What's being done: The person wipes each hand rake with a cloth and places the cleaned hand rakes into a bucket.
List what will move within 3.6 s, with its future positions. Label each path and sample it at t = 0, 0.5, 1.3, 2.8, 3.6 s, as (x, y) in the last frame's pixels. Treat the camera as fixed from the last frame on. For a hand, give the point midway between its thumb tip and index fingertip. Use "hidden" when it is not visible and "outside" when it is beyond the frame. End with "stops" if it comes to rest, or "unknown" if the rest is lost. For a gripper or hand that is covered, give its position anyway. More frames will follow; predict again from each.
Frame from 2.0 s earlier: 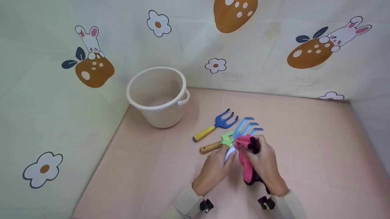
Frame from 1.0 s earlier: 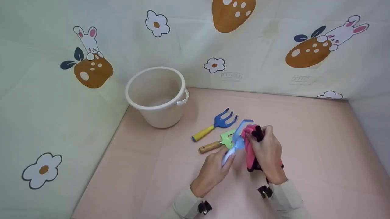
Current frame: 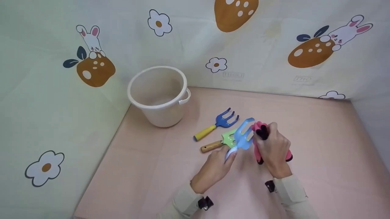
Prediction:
light blue hand rake: (241, 141) (238, 136) (237, 136) (238, 139) (234, 135)
right hand: (260, 132) (273, 130) (247, 139) (255, 131) (262, 129)

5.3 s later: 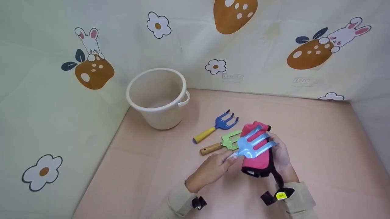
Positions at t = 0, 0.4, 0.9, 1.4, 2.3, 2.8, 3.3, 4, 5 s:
light blue hand rake: (246, 149) (242, 150) (238, 150) (231, 149) (194, 128) (161, 98) (154, 94) (153, 104) (158, 98)
left hand: (237, 155) (232, 156) (229, 156) (222, 155) (185, 140) (152, 112) (144, 99) (143, 94) (149, 83)
right hand: (262, 136) (264, 132) (261, 128) (268, 130) (272, 140) (273, 141) (273, 143) stops

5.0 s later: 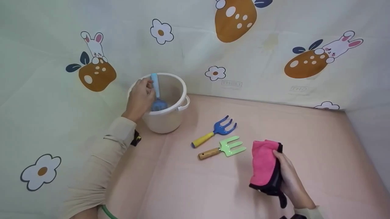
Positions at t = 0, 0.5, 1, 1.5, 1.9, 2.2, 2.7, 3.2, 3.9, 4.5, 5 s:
green hand fork with wooden handle: (224, 148) (224, 148) (224, 148) (224, 148) (225, 148) (225, 146) (228, 135) (234, 138) (234, 145) (234, 150) (234, 151)
left hand: (150, 87) (184, 106) (210, 141) (216, 154) (216, 155) (216, 153) (221, 145) (232, 153) (231, 159) (227, 161) (226, 163)
right hand: (270, 150) (268, 150) (268, 150) (268, 151) (266, 150) (266, 150) (265, 147) (249, 146) (244, 149) (251, 144) (262, 138)

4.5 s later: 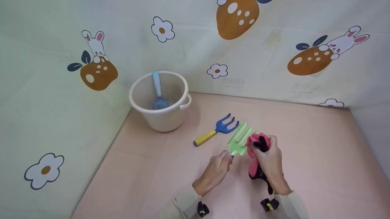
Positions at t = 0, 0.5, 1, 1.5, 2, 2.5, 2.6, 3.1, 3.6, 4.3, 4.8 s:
green hand fork with wooden handle: (236, 148) (236, 150) (236, 148) (235, 142) (234, 145) (236, 148) (237, 152) (239, 153) (239, 153) (251, 135) (249, 133)
right hand: (254, 143) (265, 136) (252, 145) (241, 152) (249, 149) (250, 145) (252, 143) (261, 139) (258, 142) (243, 148) (241, 145)

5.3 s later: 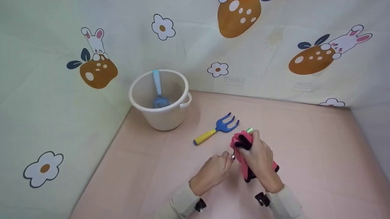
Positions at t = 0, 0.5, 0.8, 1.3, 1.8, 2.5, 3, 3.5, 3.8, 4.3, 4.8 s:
green hand fork with wooden handle: (249, 131) (250, 130) (236, 150) (240, 153) (241, 153) (238, 145) (241, 142) (241, 139) (240, 140) (237, 141) (237, 146)
left hand: (229, 162) (230, 162) (229, 163) (231, 164) (232, 162) (230, 155) (232, 154) (232, 149) (230, 150) (228, 151) (228, 155)
right hand: (241, 142) (242, 141) (244, 138) (253, 133) (274, 128) (272, 135) (253, 148) (250, 145) (252, 148) (253, 147) (264, 144)

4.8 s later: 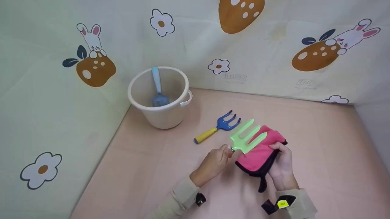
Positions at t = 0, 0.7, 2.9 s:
green hand fork with wooden handle: (239, 145) (232, 140) (246, 147)

